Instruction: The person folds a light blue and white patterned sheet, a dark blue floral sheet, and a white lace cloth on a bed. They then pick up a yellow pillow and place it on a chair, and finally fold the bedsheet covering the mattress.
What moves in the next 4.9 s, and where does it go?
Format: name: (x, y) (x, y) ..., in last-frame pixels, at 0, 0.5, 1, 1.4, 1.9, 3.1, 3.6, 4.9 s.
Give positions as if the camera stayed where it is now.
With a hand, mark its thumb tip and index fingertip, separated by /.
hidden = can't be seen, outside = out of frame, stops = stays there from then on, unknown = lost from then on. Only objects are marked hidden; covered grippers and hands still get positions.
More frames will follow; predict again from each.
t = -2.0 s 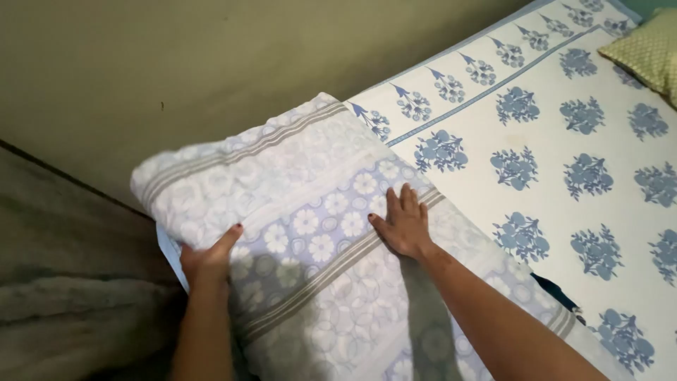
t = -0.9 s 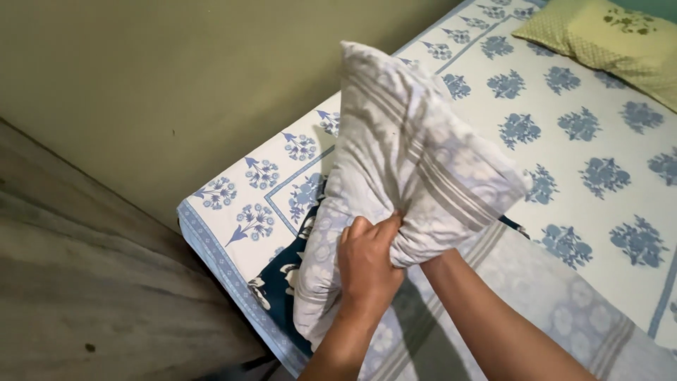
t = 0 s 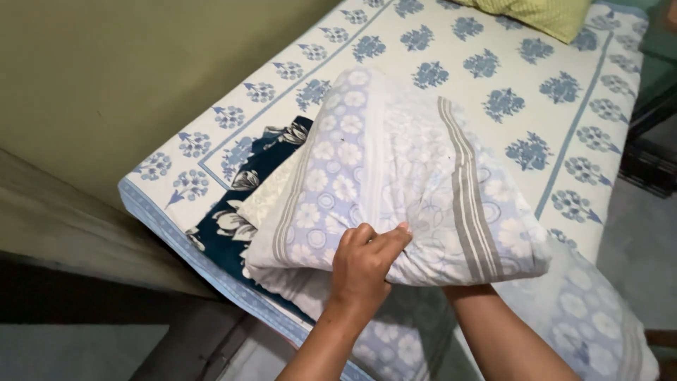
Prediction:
light blue and white patterned sheet: (413, 217) (450, 307) (458, 304) (476, 308) (546, 349) outside outside outside
left hand: (380, 264)/(408, 233) (435, 371)/(455, 357) outside outside outside outside outside outside
right hand: (428, 211)/(425, 192) (585, 288)/(507, 270) (513, 321)/(499, 324) (518, 327)/(507, 322) outside outside outside outside

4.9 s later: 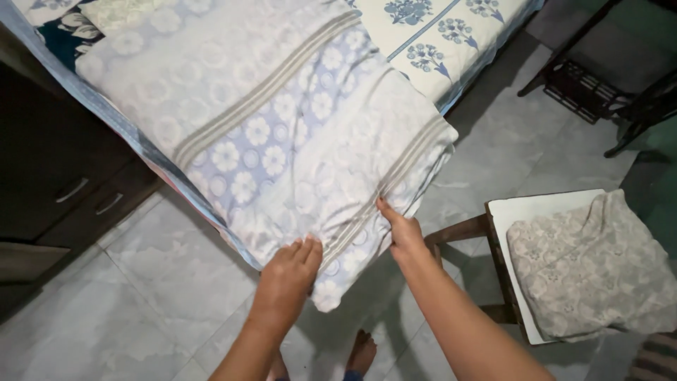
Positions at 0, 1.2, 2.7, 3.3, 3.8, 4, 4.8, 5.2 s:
light blue and white patterned sheet: (275, 132) (270, 115) (267, 108) (271, 102) (260, 96) (257, 95) (245, 94) (247, 87)
left hand: (305, 270)/(316, 241) (257, 143)/(249, 103) (207, 36)/(166, 6) (224, 73)/(213, 37) (221, 80)/(213, 53) (213, 85)/(200, 57) (251, 67)/(230, 37) (247, 61)/(228, 33)
right hand: (378, 201)/(375, 197) (329, 148)/(347, 119) (379, 157)/(410, 148) (316, 91)/(331, 64) (315, 54)/(325, 29) (310, 47)/(328, 22) (307, 38)/(314, 52) (299, 27)/(305, 31)

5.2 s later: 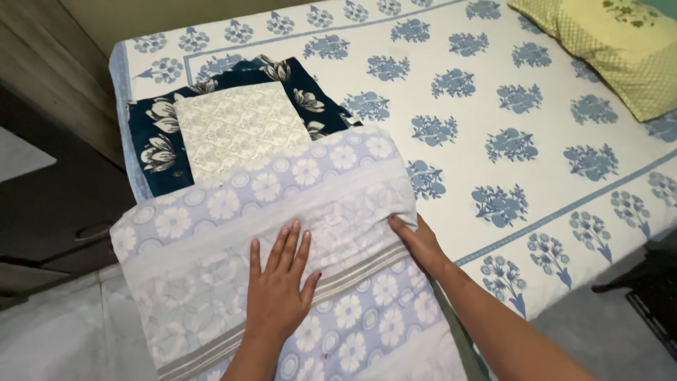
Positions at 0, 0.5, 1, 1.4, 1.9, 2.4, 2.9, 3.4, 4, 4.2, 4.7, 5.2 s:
light blue and white patterned sheet: (307, 286) (303, 266) (303, 246) (299, 241) (294, 233) (300, 236) (299, 242) (296, 266) (287, 289) (289, 293) (289, 290) (293, 273)
left hand: (319, 270)/(307, 232) (320, 237)/(307, 200) (326, 177)/(304, 139) (333, 181)/(305, 134) (331, 186)/(305, 140) (331, 176)/(309, 140) (321, 200)/(309, 129) (390, 175)/(350, 140) (352, 187)/(351, 181) (348, 181)/(352, 185) (348, 177)/(349, 176) (301, 200)/(275, 164)
right hand: (392, 220)/(395, 210) (405, 176)/(389, 184) (409, 147)/(388, 157) (382, 161)/(372, 166) (369, 147)/(357, 151) (371, 147)/(360, 152) (381, 157)/(377, 150) (368, 179)/(376, 153) (383, 207)/(387, 175) (377, 234)/(379, 184) (383, 241)/(375, 191) (387, 217)/(385, 208)

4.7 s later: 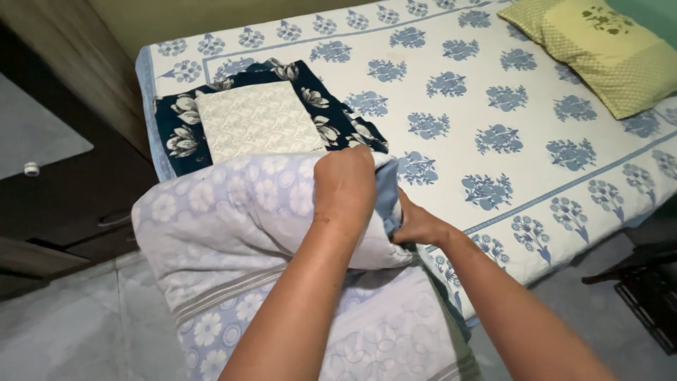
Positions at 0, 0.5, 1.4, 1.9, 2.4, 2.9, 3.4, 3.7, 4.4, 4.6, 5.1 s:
light blue and white patterned sheet: (301, 280) (305, 267) (321, 259) (322, 269) (321, 291) (321, 302) (314, 290) (311, 290) (312, 296) (311, 305) (318, 377)
left hand: (360, 168)/(361, 168) (314, 192)/(290, 158) (243, 185)/(202, 162) (210, 172)/(184, 175) (141, 194)/(187, 197) (142, 257)/(185, 252) (142, 348)/(180, 331) (156, 370)/(191, 350) (153, 320)/(194, 305) (165, 320)/(203, 311) (183, 369)/(208, 352)
right hand: (394, 237)/(386, 188) (398, 215)/(396, 207) (404, 196)/(388, 202) (397, 203)/(382, 211) (410, 246)/(396, 251) (408, 222)/(396, 228) (415, 228)/(405, 232) (414, 225)/(399, 229) (458, 222)/(426, 234) (434, 254)/(434, 247) (430, 303)/(419, 302)

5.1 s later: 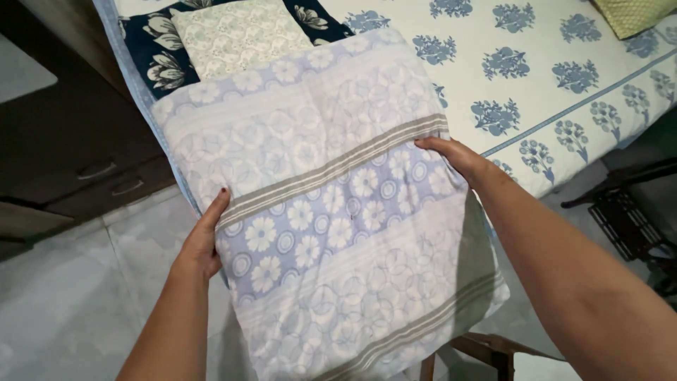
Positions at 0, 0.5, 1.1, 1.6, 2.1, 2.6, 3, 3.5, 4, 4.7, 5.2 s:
light blue and white patterned sheet: (333, 206) (333, 215) (345, 250) (400, 283) (451, 308) (498, 326) (504, 331) (546, 369) outside outside outside
left hand: (225, 192)/(238, 198) (217, 196)/(228, 194) (226, 205)/(237, 207) (276, 197)/(284, 198) (322, 177)/(331, 178) (364, 172)/(371, 177) (367, 172)/(374, 179) (387, 193)/(402, 206) (418, 247)/(419, 252) (412, 293)/(404, 297) (406, 317)/(371, 300)
right hand: (423, 143)/(413, 152) (417, 152)/(411, 155) (436, 181)/(426, 184) (493, 204)/(480, 206) (552, 220)/(532, 220) (612, 229)/(587, 232) (617, 225)/(594, 230) (663, 234)/(636, 241) outside/(656, 297) (653, 331)/(637, 341) (636, 342)/(633, 352)

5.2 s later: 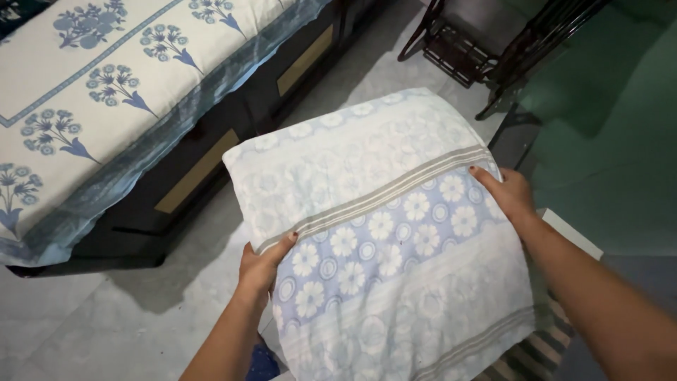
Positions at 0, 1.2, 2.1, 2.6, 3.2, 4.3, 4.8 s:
light blue and white patterned sheet: (386, 238) (436, 235) (436, 235) (436, 235) (436, 235) hidden hidden
left hand: (294, 236)/(264, 240) (372, 237)/(345, 194) (330, 233)/(327, 184) (224, 204)/(209, 144) (85, 174)/(46, 121) outside outside
right hand: (473, 171)/(477, 181) (410, 208)/(419, 166) (389, 200)/(403, 160) (302, 163)/(312, 113) (170, 134)/(161, 86) (42, 11)/outside (16, 2)/outside

